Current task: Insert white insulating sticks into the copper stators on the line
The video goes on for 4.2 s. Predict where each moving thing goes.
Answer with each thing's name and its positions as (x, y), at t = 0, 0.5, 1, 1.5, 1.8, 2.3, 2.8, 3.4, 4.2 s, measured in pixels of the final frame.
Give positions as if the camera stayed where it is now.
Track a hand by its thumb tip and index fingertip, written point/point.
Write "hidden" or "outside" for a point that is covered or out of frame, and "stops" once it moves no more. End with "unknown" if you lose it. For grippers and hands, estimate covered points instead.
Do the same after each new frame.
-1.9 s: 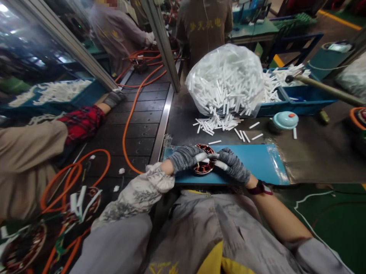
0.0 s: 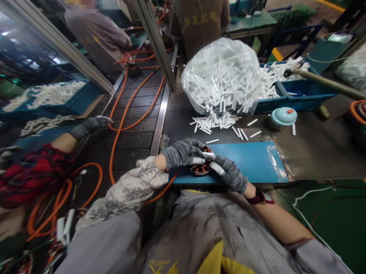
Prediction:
copper stator with orange cable: (201, 161) (201, 162) (201, 162) (201, 162) (200, 162) (201, 163) (201, 163) (194, 154) (196, 155)
white insulating stick: (255, 134) (255, 134) (255, 134) (255, 134) (255, 134) (255, 134) (255, 134) (252, 136) (224, 155)
left hand: (204, 161)/(207, 157) (200, 159)/(206, 153) (203, 159)/(207, 143) (202, 163)/(213, 151) (203, 164)/(212, 153) (209, 161)/(217, 154) (219, 164)/(215, 162) (186, 165)/(196, 163) (183, 155)/(183, 144)
right hand: (212, 163)/(204, 154) (205, 164)/(197, 157) (204, 162)/(197, 154) unknown

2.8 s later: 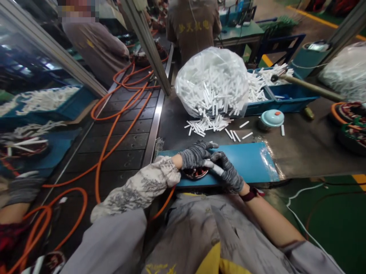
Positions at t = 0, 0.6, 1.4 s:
copper stator with orange cable: (195, 165) (188, 156) (189, 157)
white insulating stick: (247, 135) (244, 138) (215, 157)
left hand: (212, 166)/(209, 163) (179, 168)/(189, 165) (176, 158)/(176, 146)
right hand: (208, 164)/(211, 161) (246, 137)/(243, 134) (217, 157)/(213, 154)

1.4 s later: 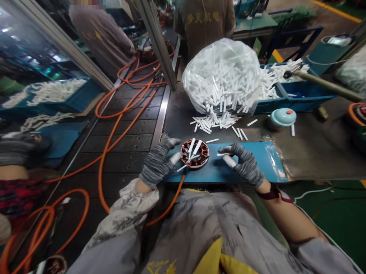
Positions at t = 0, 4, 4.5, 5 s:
copper stator with orange cable: (195, 154) (71, 183) stops
right hand: (224, 155)/(219, 152) (237, 154)/(237, 155) stops

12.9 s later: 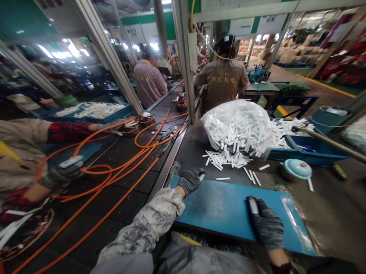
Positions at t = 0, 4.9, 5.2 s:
copper stator with orange cable: (181, 103) (205, 203) (204, 201)
left hand: (203, 175)/(204, 171) (203, 213)/(210, 190) (208, 200)/(205, 196)
right hand: (251, 198)/(250, 200) (237, 204)/(233, 196) (219, 210)/(208, 197)

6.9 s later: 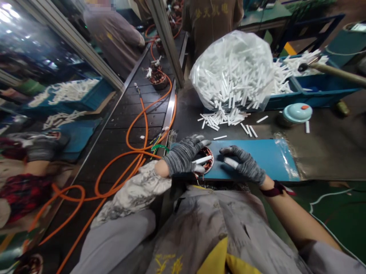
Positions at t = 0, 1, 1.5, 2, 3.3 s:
copper stator with orange cable: (201, 160) (201, 159) (200, 158) (201, 158) (195, 149)
left hand: (207, 163)/(209, 142) (197, 156)/(204, 155) (202, 157)/(207, 150) (195, 174)/(204, 148) (206, 162)/(205, 144)
right hand: (221, 159)/(218, 152) (205, 158)/(199, 156) (204, 156)/(203, 154) (248, 135)/(247, 133) (213, 153)/(208, 150)

